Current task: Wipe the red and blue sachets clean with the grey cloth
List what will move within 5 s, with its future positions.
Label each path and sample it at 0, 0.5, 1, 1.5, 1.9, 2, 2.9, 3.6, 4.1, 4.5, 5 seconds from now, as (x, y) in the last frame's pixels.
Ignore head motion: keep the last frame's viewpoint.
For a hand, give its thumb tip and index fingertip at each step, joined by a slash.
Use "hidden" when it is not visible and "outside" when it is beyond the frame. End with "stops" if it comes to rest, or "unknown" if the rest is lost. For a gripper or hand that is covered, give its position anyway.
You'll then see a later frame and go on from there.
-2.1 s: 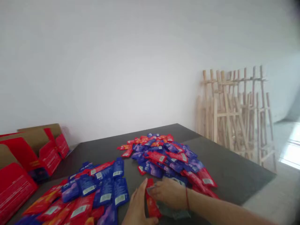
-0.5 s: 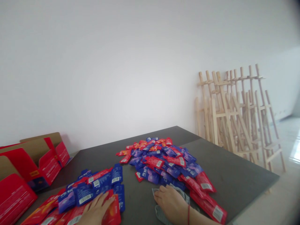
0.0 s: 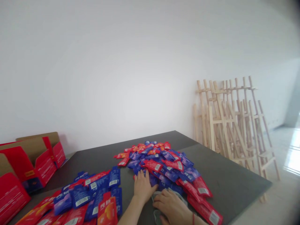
grey cloth: (164, 209) (164, 209) (169, 214) (167, 207) (168, 205) (168, 207) (167, 211) (163, 198) (170, 206) (161, 221) (170, 214)
blue sachet: (153, 181) (148, 203) (152, 213) (152, 213) (151, 213) (150, 213) (150, 211) (150, 213) (153, 207) (150, 206) (155, 220)
left hand: (156, 185)/(147, 170) outside/(152, 197) outside/(147, 196) outside/(147, 195) outside/(147, 196) outside/(147, 196) outside/(146, 195) outside/(145, 193) outside/(146, 195) outside/(150, 198) outside/(148, 194)
right hand: (159, 219)/(154, 209) (166, 215)/(157, 198) (162, 212)/(155, 199) (156, 206)/(151, 205) (157, 220)/(153, 213) outside/(155, 222) outside outside/(153, 224) (158, 206)/(155, 206) outside (160, 213)/(155, 210)

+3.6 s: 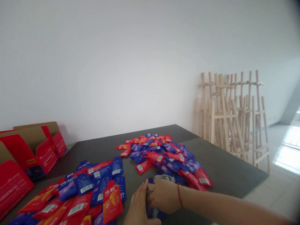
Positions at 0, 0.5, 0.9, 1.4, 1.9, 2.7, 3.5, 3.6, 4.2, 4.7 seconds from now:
grey cloth: (164, 186) (171, 194) (162, 207) (171, 201) (167, 203) (178, 208) (174, 204) (174, 204) (163, 202) (166, 205)
blue sachet: (152, 200) (155, 195) (152, 193) (157, 206) (153, 197) (157, 204) (146, 196) stops
left hand: (152, 224)/(147, 182) (153, 224)/(147, 184) (152, 224)/(151, 186) (153, 223)/(150, 183) (151, 222)/(151, 185) outside/(153, 188) (137, 202)/(141, 185) (139, 207)/(142, 186) (145, 210)/(143, 182) (147, 212)/(143, 181)
right hand: (156, 210)/(155, 209) (160, 194)/(157, 194) (163, 216)/(155, 221) (161, 200)/(156, 197) (164, 222)/(159, 218) (176, 207)/(166, 204) (175, 205)/(165, 203) (175, 206)/(165, 203) (160, 203)/(153, 197) (154, 196)/(149, 192)

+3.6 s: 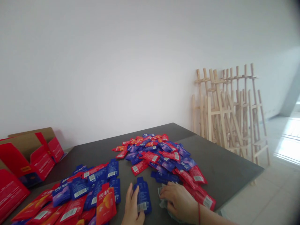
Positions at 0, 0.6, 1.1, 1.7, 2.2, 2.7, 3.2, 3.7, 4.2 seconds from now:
grey cloth: (169, 204) (158, 202) (162, 205) (165, 208) (164, 202) (168, 206) (167, 209) (172, 210) (161, 198)
left hand: (135, 208)/(138, 188) (141, 210)/(139, 183) (143, 213)/(139, 182) (143, 214)/(138, 182) (143, 213)/(136, 181) (144, 214)/(136, 181) (144, 213)/(134, 180) (142, 212)/(136, 181) (135, 208)/(138, 184)
right hand: (170, 206)/(160, 203) (155, 203)/(148, 198) (150, 197)/(145, 193) (154, 208)/(148, 203) (149, 197)/(139, 191) (151, 203)/(139, 195) (151, 210)/(139, 206) (162, 210)/(146, 202) (150, 192)/(147, 185)

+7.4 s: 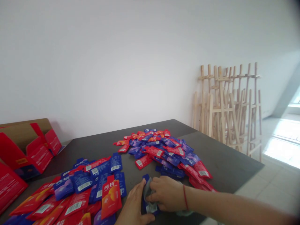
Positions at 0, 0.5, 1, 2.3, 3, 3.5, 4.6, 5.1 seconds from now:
grey cloth: (164, 201) (171, 192) (158, 201) (163, 185) (162, 185) (167, 189) (159, 198) (168, 198)
blue sachet: (149, 197) (151, 197) (149, 193) (103, 172) (100, 181) stops
red sachet: (143, 162) (143, 162) (143, 162) (143, 162) (147, 162) (151, 189) (149, 193) (150, 194)
left hand: (147, 220)/(145, 182) (146, 218)/(142, 178) (145, 221)/(146, 178) (92, 197)/(102, 178) (140, 171)/(142, 163) (150, 202)/(148, 190) (151, 209)/(142, 176) (151, 211)/(142, 174)
right hand: (155, 211)/(148, 203) (152, 184)/(147, 179) (162, 220)/(153, 210) (164, 200)/(156, 191) (166, 200)/(157, 190) (167, 197)/(157, 188) (155, 210)/(148, 201) (151, 197)/(146, 191)

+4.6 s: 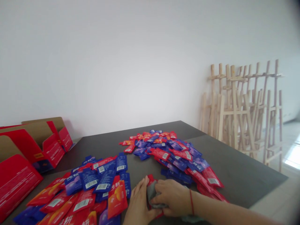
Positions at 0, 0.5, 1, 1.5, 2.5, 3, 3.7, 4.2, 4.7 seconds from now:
grey cloth: (164, 202) (174, 204) (171, 203) (174, 196) (171, 192) (172, 188) (169, 192) (163, 197) (160, 200)
red sachet: (154, 196) (155, 197) (157, 196) (158, 198) (158, 198) (159, 190) (152, 197) (152, 201) (149, 189)
left hand: (156, 213)/(147, 178) (155, 215)/(146, 176) (152, 206)/(148, 180) (152, 207)/(145, 177) (151, 208)/(146, 177) (167, 208)/(154, 182) (145, 193)/(143, 176) (146, 221)/(146, 182) (151, 223)/(144, 181)
right hand: (159, 215)/(153, 205) (156, 200)/(151, 193) (162, 206)/(154, 201) (158, 188)/(152, 183) (161, 196)/(155, 187) (176, 199)/(165, 188) (167, 203)/(159, 193) (162, 217)/(153, 204) (157, 221)/(154, 212)

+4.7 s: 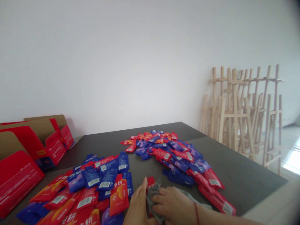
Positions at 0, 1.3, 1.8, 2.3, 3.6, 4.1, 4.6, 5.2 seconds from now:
grey cloth: (162, 200) (165, 188) (163, 186) (162, 187) (174, 186) (169, 193) (172, 196) (167, 199)
red sachet: (150, 189) (154, 196) (141, 180) (119, 173) (115, 184) stops
blue sachet: (146, 156) (146, 156) (146, 156) (146, 156) (155, 183) (161, 198) (162, 198) (157, 191)
left hand: (152, 222)/(145, 180) (146, 215)/(152, 183) (130, 192)/(140, 182) (115, 179)/(118, 180) (151, 193)/(146, 172) (164, 219)/(155, 182) (166, 220)/(153, 177) (164, 221)/(155, 176)
right hand: (158, 220)/(156, 212) (168, 200)/(158, 191) (167, 199)/(156, 188) (164, 201)/(155, 190) (174, 189)/(163, 180) (177, 214)/(162, 202) (171, 205)/(159, 195) (164, 218)/(160, 210)

